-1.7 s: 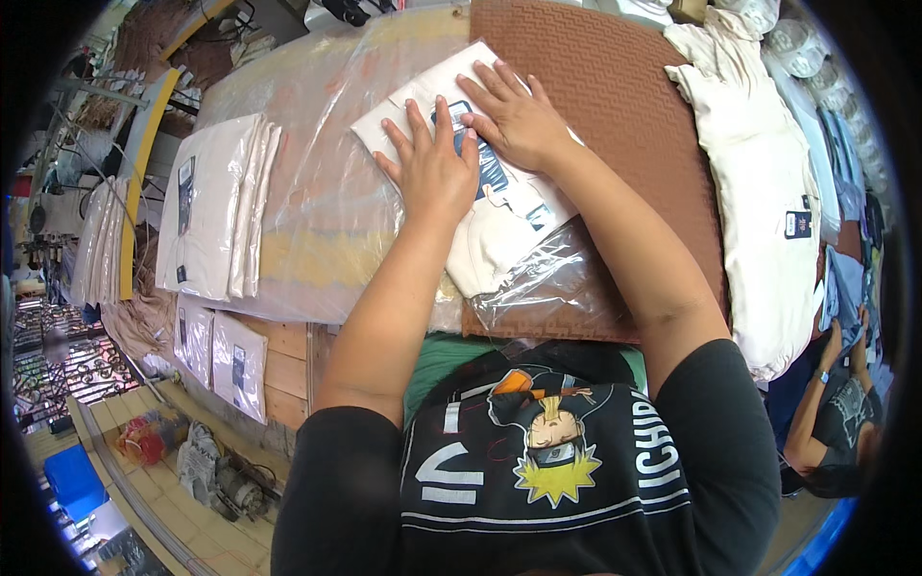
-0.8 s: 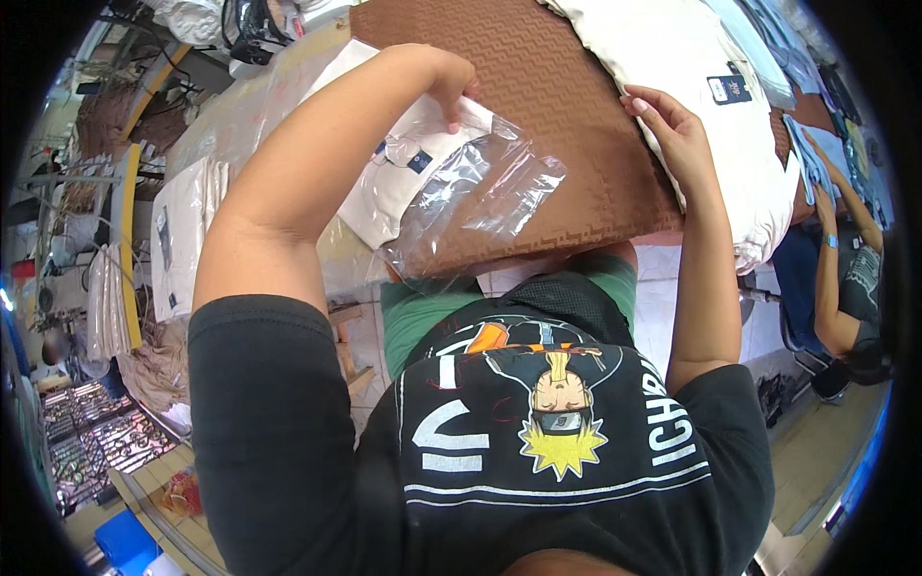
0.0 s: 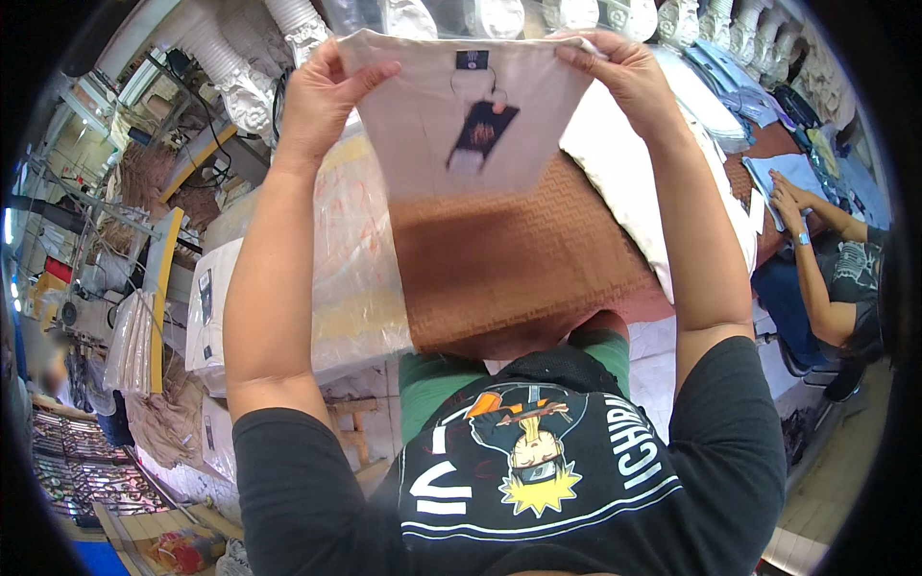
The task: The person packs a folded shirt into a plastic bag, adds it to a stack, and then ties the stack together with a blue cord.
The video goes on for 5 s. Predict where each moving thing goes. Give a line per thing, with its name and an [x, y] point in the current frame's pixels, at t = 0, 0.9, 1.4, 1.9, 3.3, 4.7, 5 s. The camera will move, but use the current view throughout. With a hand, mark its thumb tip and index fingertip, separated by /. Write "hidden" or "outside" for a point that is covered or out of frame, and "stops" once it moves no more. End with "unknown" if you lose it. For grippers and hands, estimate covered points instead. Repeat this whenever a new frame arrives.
folded cream shirt in a clear plastic bag: [468, 118] [480, 223] [479, 241] [480, 228] stops
left hand: [394, 70]/[381, 54] [403, 297]/[397, 285] [418, 334]/[407, 310] [391, 304]/[389, 270] [420, 317]/[423, 309] [407, 313]/[412, 270] [414, 304]/[430, 282]
right hand: [562, 56]/[551, 46] [584, 288]/[587, 301] [569, 323]/[570, 332] [601, 304]/[603, 293] [561, 300]/[562, 295] [557, 284]/[554, 277] [569, 289]/[564, 266]

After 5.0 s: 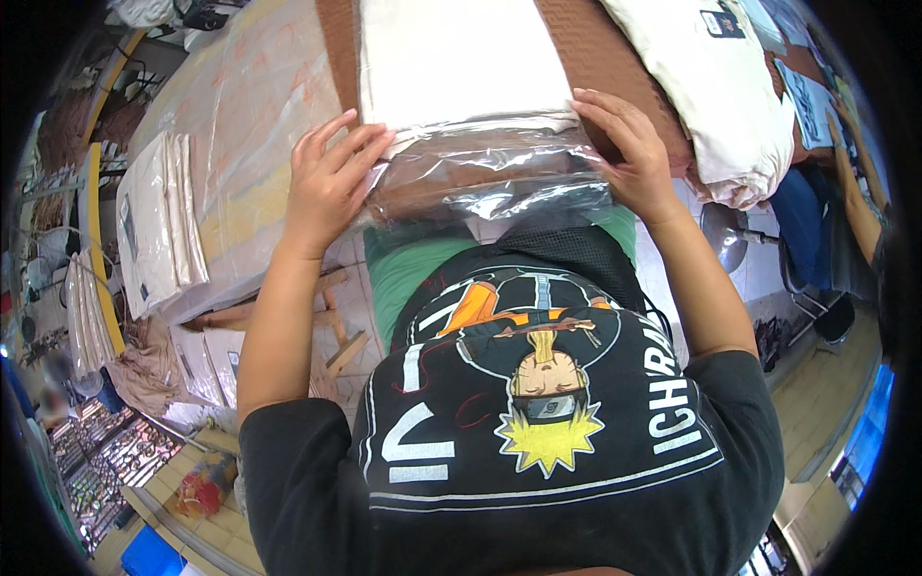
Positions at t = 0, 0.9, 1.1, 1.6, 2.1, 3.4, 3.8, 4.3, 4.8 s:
left hand: [369, 163]/[389, 132] [375, 117]/[381, 125] [370, 112]/[377, 116] [359, 76]/[368, 80] [354, 74]/[370, 87] [482, 82]/[470, 37] [409, 28]/[358, 5] unknown
right hand: [585, 142]/[582, 112] [571, 85]/[573, 94] [568, 82]/[572, 89] [557, 59]/[553, 52] [560, 42]/[559, 53] [476, 83]/[477, 34] [500, 24]/outside unknown

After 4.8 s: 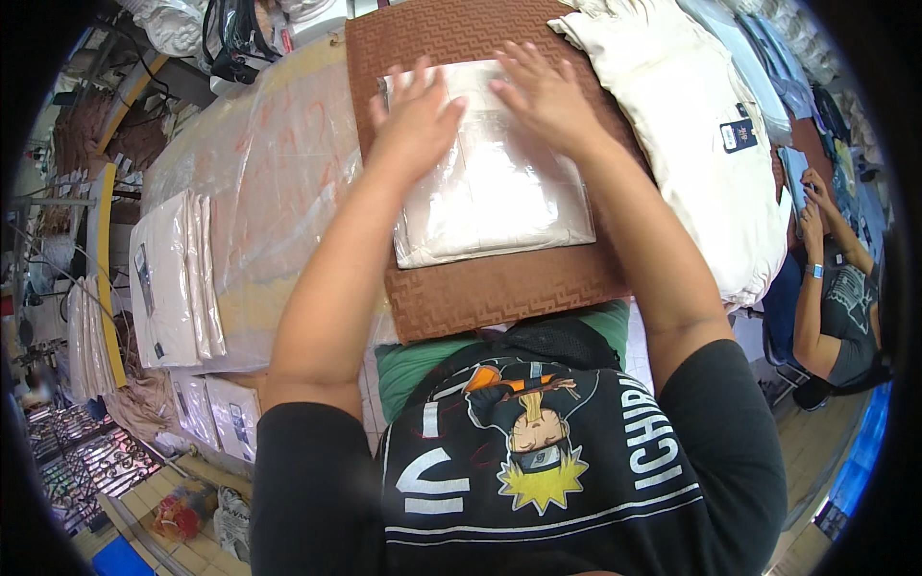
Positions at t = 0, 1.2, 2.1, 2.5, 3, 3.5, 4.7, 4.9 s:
folded cream shirt in a clear plastic bag: [484, 161] [499, 151] [485, 186] [489, 200] [504, 200] [497, 196] [144, 276] [150, 282]
left hand: [453, 99]/[434, 68] [410, 231]/[356, 193] [403, 188]/[397, 170] [413, 213]/[395, 181] [440, 211]/[420, 175] [431, 209]/[414, 179] [106, 282]/[106, 271] [122, 292]/[124, 283]
right hand: [498, 91]/[504, 58] [448, 235]/[432, 207] outside [574, 215]/[558, 200] [583, 134]/[582, 140] [571, 194]/[562, 181] [167, 289]/[166, 248] [168, 300]/[169, 278]

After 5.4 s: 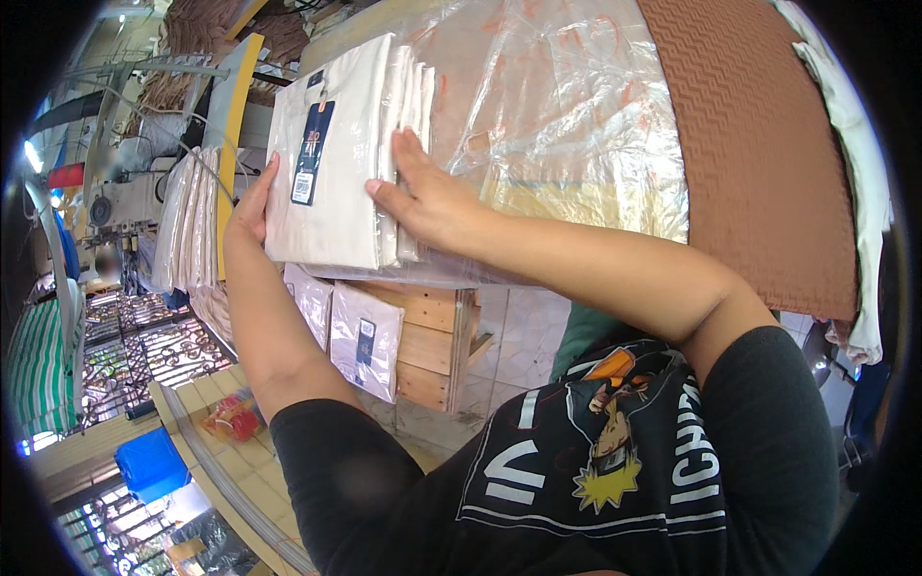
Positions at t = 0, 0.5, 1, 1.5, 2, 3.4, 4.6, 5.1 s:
folded cream shirt in a clear plastic bag: [329, 151] [324, 152] [330, 154] [377, 99] [781, 135] [778, 157] stops
stack of bagged cream shirts: [382, 158] [382, 158] [368, 163] [425, 109] [788, 174] [764, 181] [761, 165] [761, 165]
left hand: [278, 155]/[302, 169] [275, 154]/[304, 167] [275, 163]/[317, 165] [292, 134]/[346, 128] [696, 72]/[694, 96] [670, 38]/[688, 68] [582, 53]/[601, 60] [706, 111]/[688, 32]
right hand: [371, 186]/[404, 131] [361, 192]/[397, 137] [368, 135]/[392, 127] [432, 101]/[443, 48] [830, 156]/[794, 134] [831, 193]/[815, 150] [857, 201]/[837, 161] unknown

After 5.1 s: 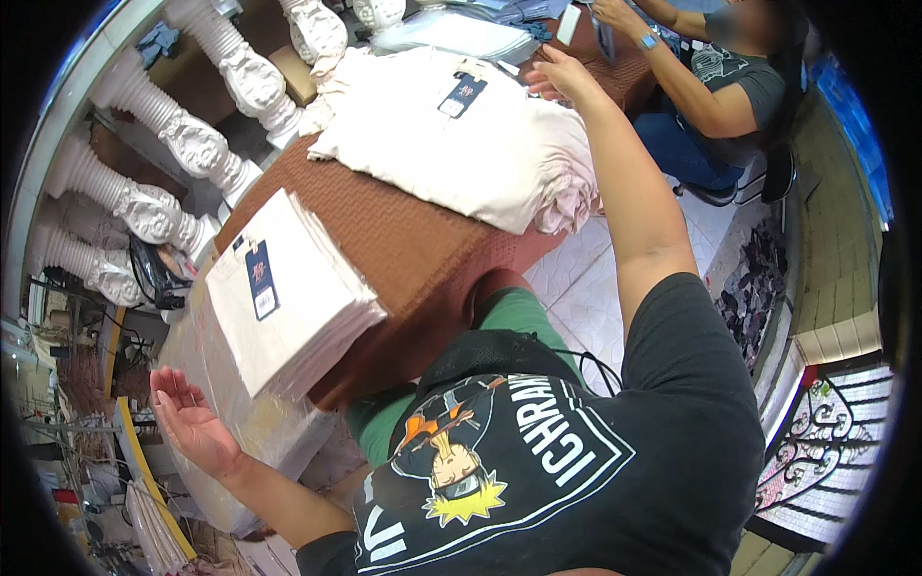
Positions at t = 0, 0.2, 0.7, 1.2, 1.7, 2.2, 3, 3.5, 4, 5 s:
black thread snips: hidden hidden [553, 98] [542, 82] [527, 61] [517, 84] [445, 133] [439, 188] [545, 128] [423, 165]
blue fabric cord: hidden hidden hidden hidden hidden hidden hidden hidden [496, 105] [275, 193]
left hand: [161, 399]/[157, 374] [171, 377]/[168, 353] [195, 324]/[196, 306] [387, 531]/[516, 421] outside/[559, 575] outside outside [411, 550]/[420, 537] [407, 399]/[411, 387] [120, 274]/[145, 230]
right hand: [531, 64]/[543, 52] [557, 87]/[565, 82] [563, 107]/[569, 107] [573, 82]/[574, 90] [531, 61]/[523, 64] [516, 92]/[509, 81] [438, 153]/[450, 158] [424, 190]/[422, 194] [526, 123]/[528, 117] [276, 37]/[301, 51]

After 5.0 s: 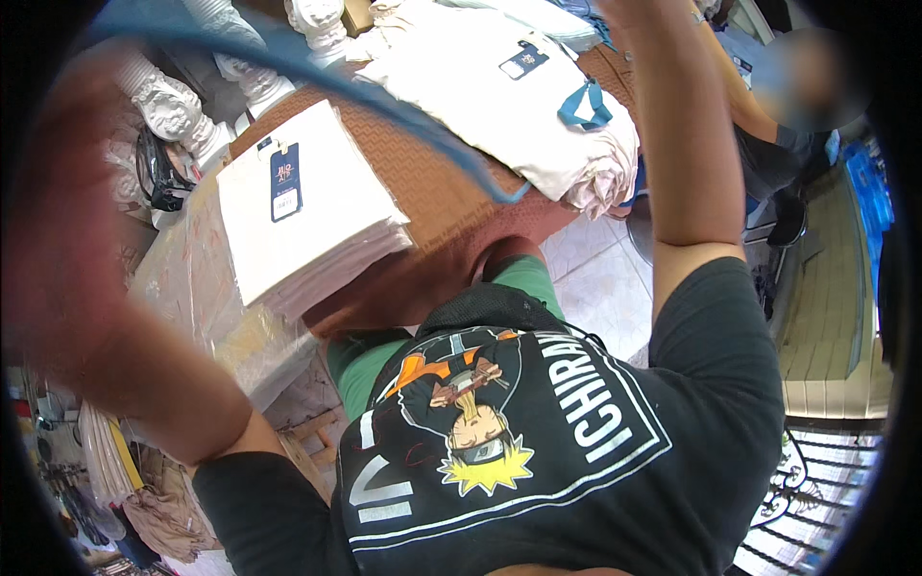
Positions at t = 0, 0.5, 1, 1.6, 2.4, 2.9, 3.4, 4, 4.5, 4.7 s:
folded cream shirt in a clear plastic bag: [300, 197] [300, 197] [300, 197] [300, 197] [314, 208] [306, 220] [297, 217] [294, 217] [309, 237] [303, 244]
stack of bagged cream shirts: [311, 215] [311, 215] [311, 215] [311, 215] [314, 215] [305, 218] [297, 215] [293, 214] [308, 236] [303, 246]
black thread snips: [476, 111] [414, 120] [434, 144] stops
blue fabric cord: [339, 86] [163, 372] [439, 76] [498, 162] [467, 208] hidden hidden hidden [429, 229] [424, 227]
left hand: [167, 89]/[215, 53] [105, 229]/[137, 206] [184, 48]/[222, 43] [196, 219]/[217, 230] [240, 219]/[280, 220] [224, 247]/[258, 234] [254, 203]/[280, 201] [269, 201]/[289, 201] [254, 281]/[257, 282] [234, 290]/[235, 287]
right hand: outside [404, 112]/[416, 97] [401, 72]/[352, 81] [418, 85]/[415, 99] [338, 146]/[347, 178] [334, 168]/[337, 185] [332, 169]/[329, 181] [329, 172]/[328, 201] [338, 185]/[338, 203] [339, 199]/[348, 216]

